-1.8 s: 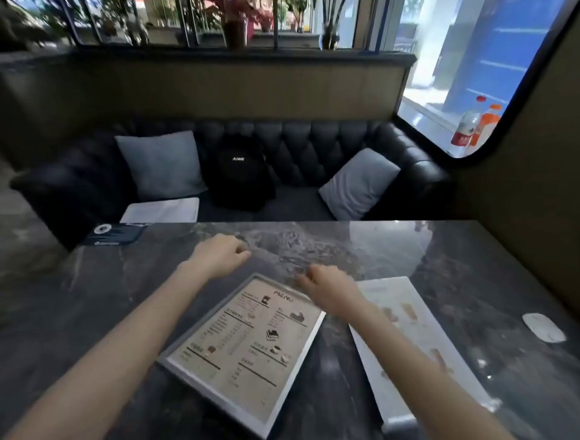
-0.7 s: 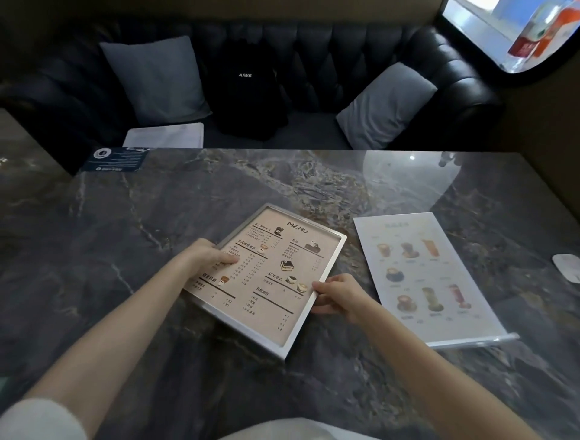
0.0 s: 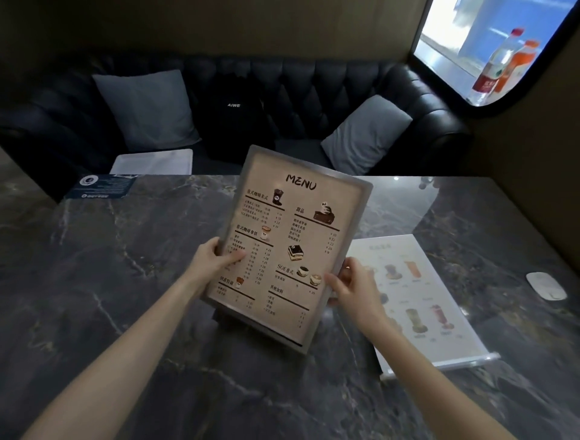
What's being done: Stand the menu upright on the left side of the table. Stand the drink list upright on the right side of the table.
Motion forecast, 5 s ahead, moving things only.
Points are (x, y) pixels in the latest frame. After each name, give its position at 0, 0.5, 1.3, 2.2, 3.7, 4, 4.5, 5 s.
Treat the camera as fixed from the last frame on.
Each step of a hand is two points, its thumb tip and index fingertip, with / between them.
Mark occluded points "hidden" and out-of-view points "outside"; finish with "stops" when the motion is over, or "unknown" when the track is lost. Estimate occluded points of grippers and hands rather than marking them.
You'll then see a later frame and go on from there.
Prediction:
brown menu in metal frame stand: (285, 245) (279, 264) (271, 275) stops
white drink list in acrylic stand: (410, 298) (410, 298) (410, 298) (403, 299) (425, 269) (446, 265) (547, 275) outside
left hand: (246, 252)/(238, 247) (238, 274)/(236, 263) (235, 285)/(220, 268) (393, 333)/(357, 298) (410, 282)/(395, 274) (440, 251)/(432, 249) (549, 246)/(530, 244) outside
right hand: (326, 275)/(330, 270) (321, 302)/(325, 295) (319, 312)/(319, 306) (456, 344)/(457, 307) (484, 332)/(479, 322) (501, 333)/(494, 320) outside outside

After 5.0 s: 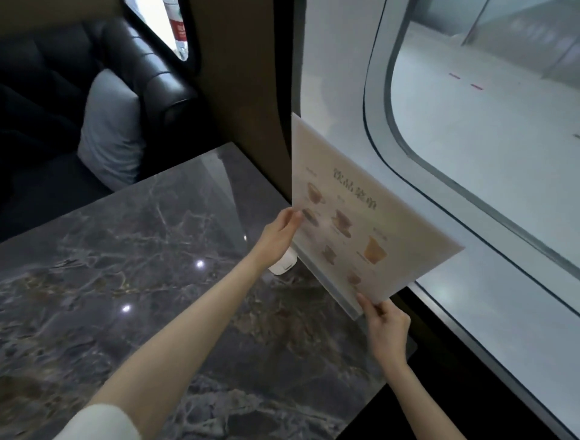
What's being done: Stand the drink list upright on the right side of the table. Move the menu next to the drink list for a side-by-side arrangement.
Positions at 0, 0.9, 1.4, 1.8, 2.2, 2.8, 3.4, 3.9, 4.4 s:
brown menu in metal frame stand: outside outside outside outside outside outside outside outside (141, 197)
white drink list in acrylic stand: (343, 231) (349, 230) (356, 227) stops
left hand: (300, 209)/(301, 208) (309, 225)/(305, 219) (222, 319)/(213, 307) outside/(21, 415) outside outside outside outside (59, 193)/(91, 192)
right hand: (360, 296)/(357, 305) (361, 294)/(364, 293) (318, 333)/(334, 322) (125, 412)/(141, 355) outside outside outside outside (198, 252)/(182, 233)

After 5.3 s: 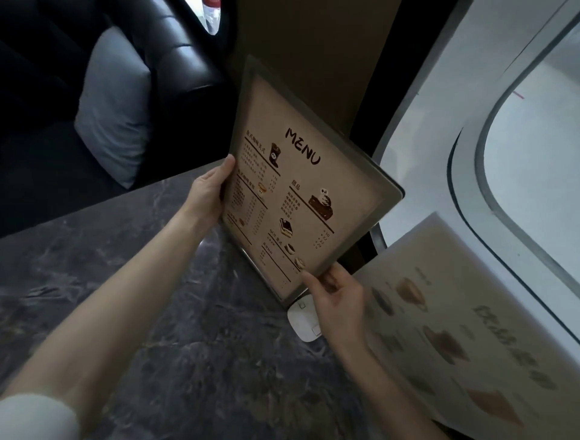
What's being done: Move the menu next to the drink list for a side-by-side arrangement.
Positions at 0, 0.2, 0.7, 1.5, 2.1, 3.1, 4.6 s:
brown menu in metal frame stand: (288, 200) (291, 201) (295, 202) (293, 226) (294, 210) (314, 195) (330, 222)
left hand: (235, 159)/(248, 169) (239, 161)/(253, 169) (244, 164)/(253, 169) (261, 219)/(269, 232) (266, 250)/(284, 251) (289, 236)/(285, 239) (383, 385)/(369, 339)
right hand: (302, 275)/(303, 259) (300, 276)/(300, 260) (305, 275)/(309, 261) (357, 218)/(348, 211) (353, 176)/(353, 185) (384, 151)/(380, 162) (498, 280)/(514, 293)

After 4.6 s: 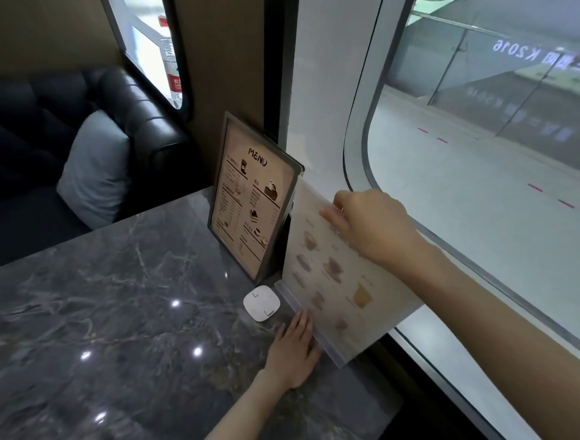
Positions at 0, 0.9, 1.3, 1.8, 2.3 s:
white drink list in acrylic stand: (335, 275) (321, 272) (326, 266) stops
left hand: (321, 340)/(310, 310) (311, 349)/(293, 313) (308, 345)/(293, 313) (302, 342)/(293, 313) (292, 324)/(287, 306)
right hand: (323, 201)/(344, 214) (312, 193)/(333, 203) (322, 181)/(341, 192) (324, 182)/(341, 192) (324, 183)/(331, 178)

